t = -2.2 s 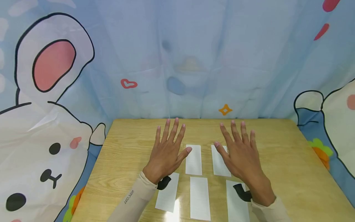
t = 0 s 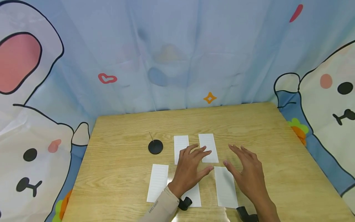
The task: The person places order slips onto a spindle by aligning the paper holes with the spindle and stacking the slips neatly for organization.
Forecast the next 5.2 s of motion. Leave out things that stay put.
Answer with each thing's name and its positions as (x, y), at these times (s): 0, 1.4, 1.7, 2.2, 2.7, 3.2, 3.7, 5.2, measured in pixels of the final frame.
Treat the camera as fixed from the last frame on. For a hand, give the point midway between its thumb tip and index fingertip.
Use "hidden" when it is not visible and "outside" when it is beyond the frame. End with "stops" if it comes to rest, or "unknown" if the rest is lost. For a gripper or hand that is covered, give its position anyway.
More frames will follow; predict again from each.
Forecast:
white lined order slip: (226, 187) (226, 187) (226, 187) (226, 188) (225, 189) (224, 189) (226, 191) (218, 170)
left hand: (221, 157) (230, 185) (231, 189) (230, 191) (230, 190) (229, 190) (227, 189) (218, 172)
right hand: (235, 153) (235, 167) (234, 170) (233, 171) (233, 173) (234, 171) (237, 176) (239, 167)

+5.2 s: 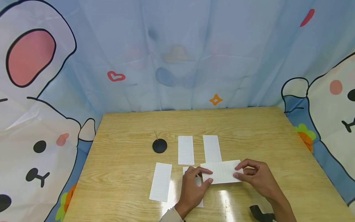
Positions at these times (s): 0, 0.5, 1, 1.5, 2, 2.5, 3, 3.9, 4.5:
white lined order slip: (222, 172) (214, 168) (202, 160) (190, 153) (180, 147) (172, 142) (164, 138) (155, 132) (151, 129)
left hand: (222, 174) (212, 166) (200, 158) (188, 151) (179, 145) (170, 141) (163, 136) (155, 130) (151, 127)
right hand: (243, 170) (237, 166) (225, 159) (213, 151) (204, 146) (195, 140) (187, 135) (178, 130) (173, 127)

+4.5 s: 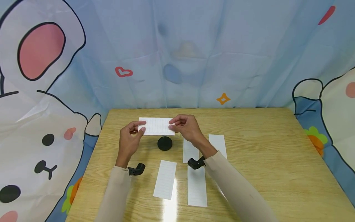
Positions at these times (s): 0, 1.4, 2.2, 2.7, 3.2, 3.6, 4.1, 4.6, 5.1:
white lined order slip: (157, 126) (151, 125) (155, 131) (156, 135) (157, 138) (157, 139) stops
left hand: (157, 125) (152, 124) (156, 130) (158, 133) (159, 136) (159, 138) stops
right hand: (179, 125) (174, 124) (176, 130) (177, 133) (177, 136) stops

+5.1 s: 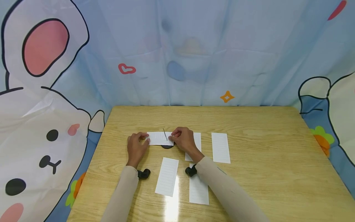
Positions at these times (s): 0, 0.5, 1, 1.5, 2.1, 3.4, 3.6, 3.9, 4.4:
left hand: (160, 137) (157, 138) (157, 147) (158, 159) (167, 170) (174, 182) (174, 182) (173, 182) (171, 179)
right hand: (181, 136) (181, 136) (181, 143) (179, 152) (179, 158) (180, 160) stops

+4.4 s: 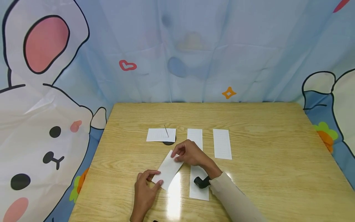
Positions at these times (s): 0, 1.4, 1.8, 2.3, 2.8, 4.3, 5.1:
white lined order slip: (168, 170) (161, 154) (159, 149) (159, 139) (157, 131) (155, 120) (157, 124)
left hand: (172, 175) (160, 157) (158, 150) (157, 140) (155, 132) (155, 121) (157, 124)
right hand: (183, 158) (183, 152) (182, 146) (182, 138) (180, 129) (178, 120) (179, 124)

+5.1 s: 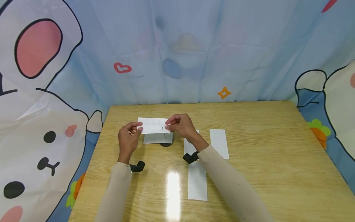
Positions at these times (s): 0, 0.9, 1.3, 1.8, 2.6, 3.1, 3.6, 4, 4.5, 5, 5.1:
white lined order slip: (154, 126) (156, 130) (157, 132) (158, 135) stops
left hand: (153, 126) (156, 130) (157, 131) (158, 134) (159, 136) (157, 135) (160, 138) (165, 151) (177, 164) (191, 175) (194, 178)
right hand: (176, 125) (177, 129) (178, 131) (178, 134) (179, 136) (180, 134) (187, 133) (198, 142) (204, 156) (206, 162) (206, 163)

